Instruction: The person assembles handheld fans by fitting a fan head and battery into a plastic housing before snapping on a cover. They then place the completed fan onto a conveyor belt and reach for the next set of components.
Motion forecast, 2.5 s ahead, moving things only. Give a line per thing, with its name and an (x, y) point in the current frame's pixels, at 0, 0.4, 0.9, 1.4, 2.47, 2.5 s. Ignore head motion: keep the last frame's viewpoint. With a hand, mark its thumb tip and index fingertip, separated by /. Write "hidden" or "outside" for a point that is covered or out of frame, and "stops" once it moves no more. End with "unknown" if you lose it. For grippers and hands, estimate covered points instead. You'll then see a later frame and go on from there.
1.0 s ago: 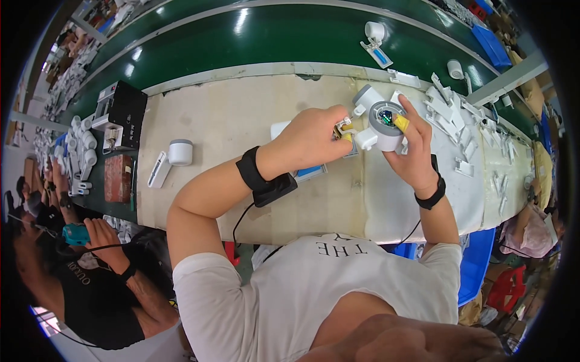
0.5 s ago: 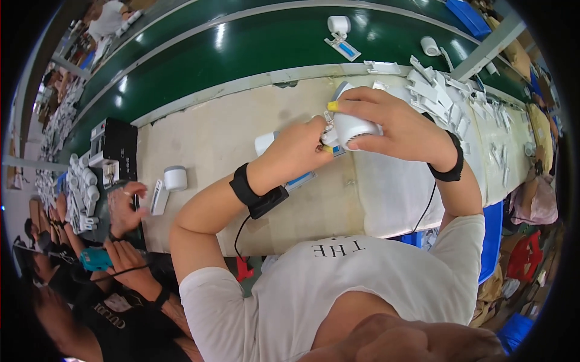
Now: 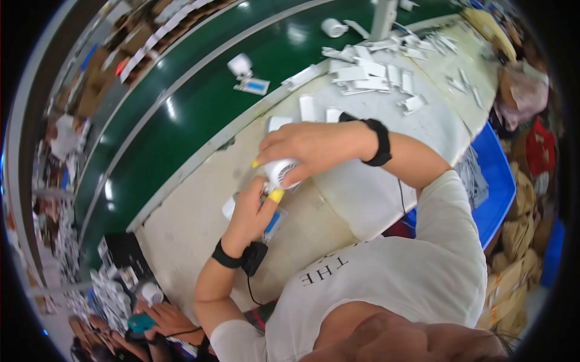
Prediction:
white handheld fan with open battery housing: (276, 178) (243, 173) (231, 165) (238, 175) (234, 179) (236, 180)
white plastic cover: hidden hidden (415, 85) (289, 192) stops
left hand: (281, 196)/(272, 187) (254, 184)/(261, 173) (238, 170)/(242, 153) (255, 179)/(253, 158) stops
right hand: (292, 182)/(264, 161) (376, 113)/(358, 105) (410, 106)/(407, 87) (294, 196)/(274, 180) (291, 197)/(278, 185) (291, 198)/(279, 187)

